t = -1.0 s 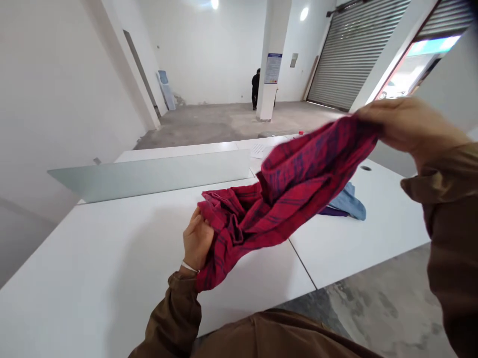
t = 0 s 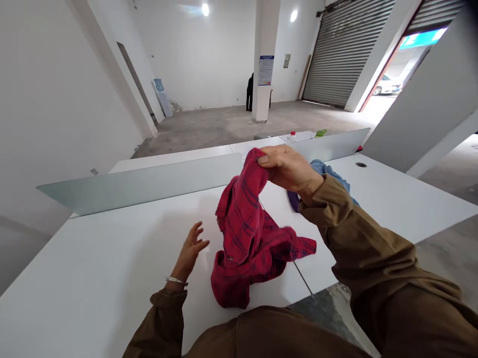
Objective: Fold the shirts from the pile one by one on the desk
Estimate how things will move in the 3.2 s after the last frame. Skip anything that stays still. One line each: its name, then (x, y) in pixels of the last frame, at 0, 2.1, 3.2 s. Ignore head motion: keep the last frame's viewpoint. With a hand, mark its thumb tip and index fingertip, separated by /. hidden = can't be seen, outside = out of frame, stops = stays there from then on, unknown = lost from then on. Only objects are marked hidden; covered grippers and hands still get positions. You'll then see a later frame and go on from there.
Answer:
red plaid shirt: (250, 239) (219, 204) (228, 253)
right hand: (257, 161)/(263, 166) (286, 120)/(290, 125) (283, 266)/(283, 257)

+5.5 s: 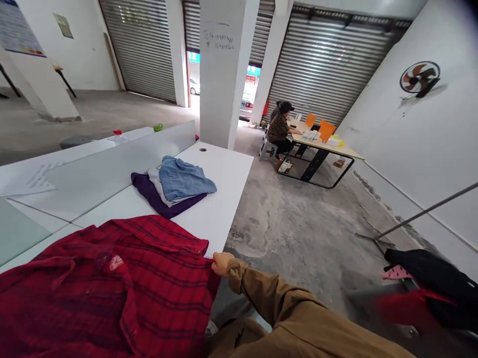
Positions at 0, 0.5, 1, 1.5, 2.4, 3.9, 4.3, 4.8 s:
red plaid shirt: (112, 293) (101, 309) outside outside (64, 336) (72, 337) (53, 345) (51, 348)
right hand: (214, 264)/(215, 263) (202, 275)/(200, 274) (187, 264)/(188, 265) (76, 263)/(59, 263) outside unknown

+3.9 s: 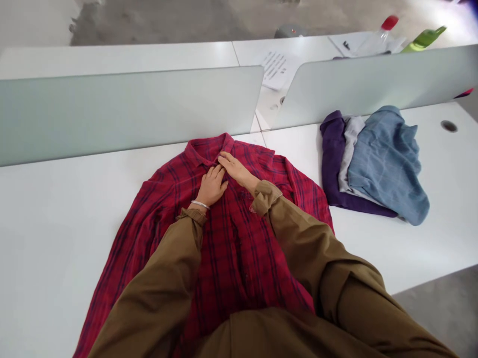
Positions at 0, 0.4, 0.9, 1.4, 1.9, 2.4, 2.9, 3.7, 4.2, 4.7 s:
red plaid shirt: (228, 239) (223, 237) (221, 234) (221, 236) (221, 234) (220, 234) (223, 236) (221, 253) (211, 261) (211, 264)
left hand: (227, 182)/(227, 168) (225, 180)/(225, 170) (225, 181)/(226, 171) (225, 180)/(226, 172) (225, 180)/(225, 172) (226, 180)/(226, 171) (227, 190)/(227, 176) (109, 296)/(88, 288) (100, 340)/(90, 322) outside/(142, 340)

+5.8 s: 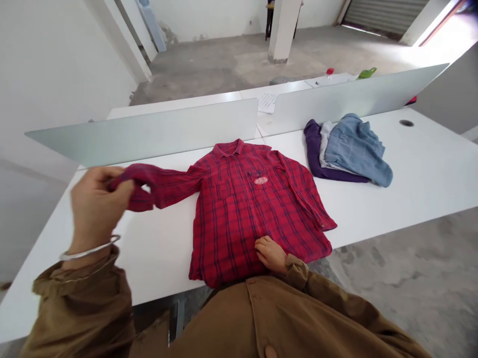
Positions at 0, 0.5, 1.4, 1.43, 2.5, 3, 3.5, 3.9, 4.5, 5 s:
red plaid shirt: (245, 209) (247, 202) (243, 206) (242, 205) (247, 203) (248, 205) (246, 208) (248, 207) (242, 199) (241, 200)
left hand: (134, 183)/(130, 175) (241, 260)/(247, 250) (236, 254)/(233, 238) (236, 253)/(233, 238) (226, 251)/(226, 244) (217, 263)/(212, 254) (216, 213)/(220, 205) (214, 174)/(222, 172) (188, 162)/(188, 164) (206, 179)/(206, 172)
right hand: (258, 252)/(254, 252) (259, 251)/(256, 252) (206, 161)/(206, 159) (204, 161)/(204, 159) (234, 205)/(232, 198) (236, 228)/(236, 215) (253, 215)/(251, 212) (259, 193)/(256, 194) (261, 148)/(258, 145) (257, 160)/(257, 155)

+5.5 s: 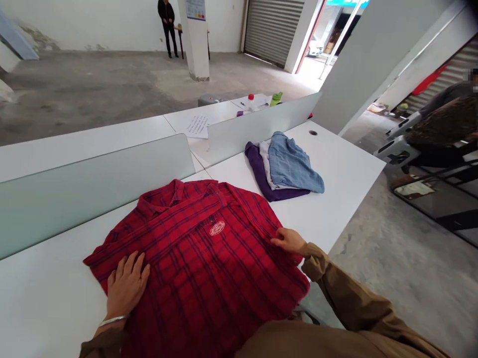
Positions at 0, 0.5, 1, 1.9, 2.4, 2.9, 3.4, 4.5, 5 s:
red plaid shirt: (198, 259) (199, 265) (199, 273) (196, 268) (197, 264) (198, 268) (200, 284) (198, 296) (204, 315)
left hand: (146, 268)/(144, 253) (147, 265)/(144, 252) (147, 263)/(146, 250) (147, 264)/(146, 265) (146, 273)/(143, 263) (128, 329)/(129, 317) outside outside outside
right hand: (273, 240)/(277, 240) (311, 208)/(306, 211) (265, 173)/(260, 179) (206, 214)/(206, 205) (228, 208)/(223, 202) (228, 207)/(226, 201) (288, 247)/(287, 238) (306, 283)/(305, 284) (324, 291)/(315, 278)

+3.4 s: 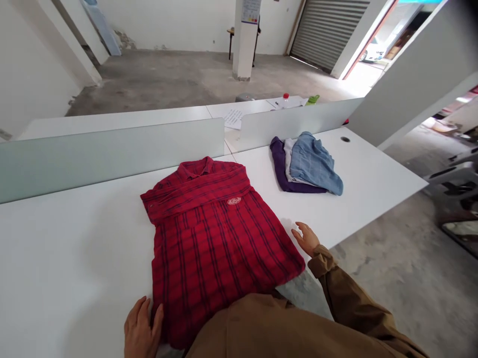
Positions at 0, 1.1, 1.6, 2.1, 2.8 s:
red plaid shirt: (213, 239) (212, 241) (215, 249) (215, 287) (212, 229)
left hand: (162, 310)/(152, 299) (160, 322)/(158, 322) (141, 334)/(150, 314) unknown
right hand: (293, 230)/(294, 224) (301, 254)/(300, 257) (314, 253)/(309, 245) (349, 258)/(342, 240) (263, 189)/(262, 188)

